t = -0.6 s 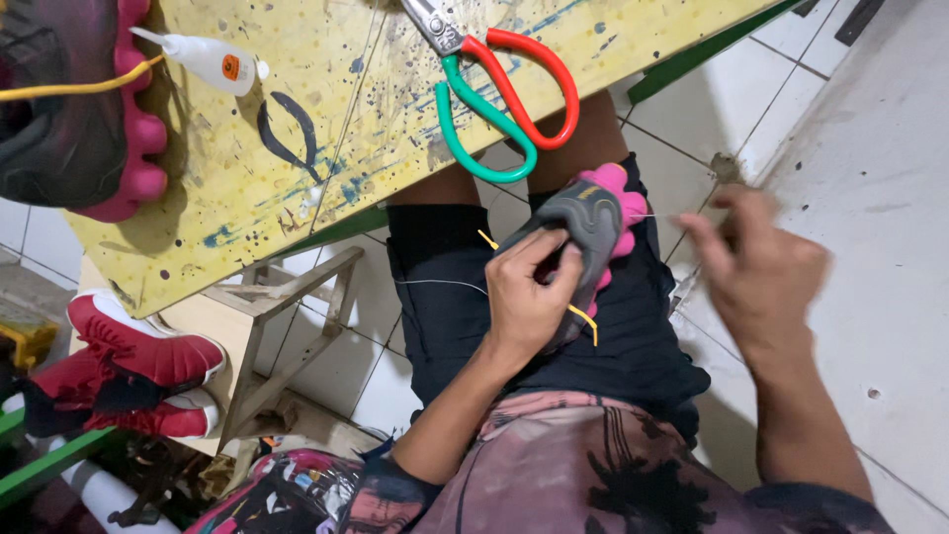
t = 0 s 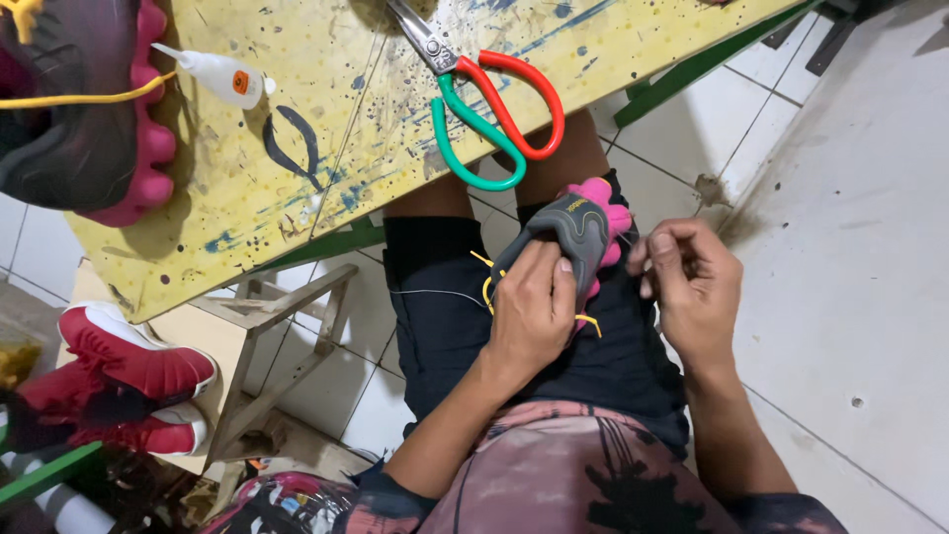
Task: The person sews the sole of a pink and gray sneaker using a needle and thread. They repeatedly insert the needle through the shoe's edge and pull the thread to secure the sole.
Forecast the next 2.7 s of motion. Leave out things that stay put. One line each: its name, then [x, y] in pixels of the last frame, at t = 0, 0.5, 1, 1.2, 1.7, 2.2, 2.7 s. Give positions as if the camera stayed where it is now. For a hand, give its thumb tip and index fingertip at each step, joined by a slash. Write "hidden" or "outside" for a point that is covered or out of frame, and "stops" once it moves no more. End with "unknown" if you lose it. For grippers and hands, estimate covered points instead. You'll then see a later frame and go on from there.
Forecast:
gray and pink sneaker with yellow laces: [571, 255] [566, 253] [568, 258] [565, 260] [564, 261] [549, 260] [547, 252]
thin white sewing thread: [630, 245] [628, 239] [632, 235] [633, 255] [630, 258] [614, 233] [433, 277]
left hand: [565, 258]/[566, 272] [550, 266]/[547, 235] [553, 261]/[550, 264] [557, 267]/[545, 276] [557, 267]/[540, 291] [475, 333]/[467, 365] [529, 259]/[549, 239]
right hand: [661, 230]/[647, 245] [702, 273]/[693, 189] [635, 245]/[629, 262] [678, 306]/[697, 313] [681, 247]/[683, 218] [581, 245]/[651, 270] [576, 252]/[595, 209]

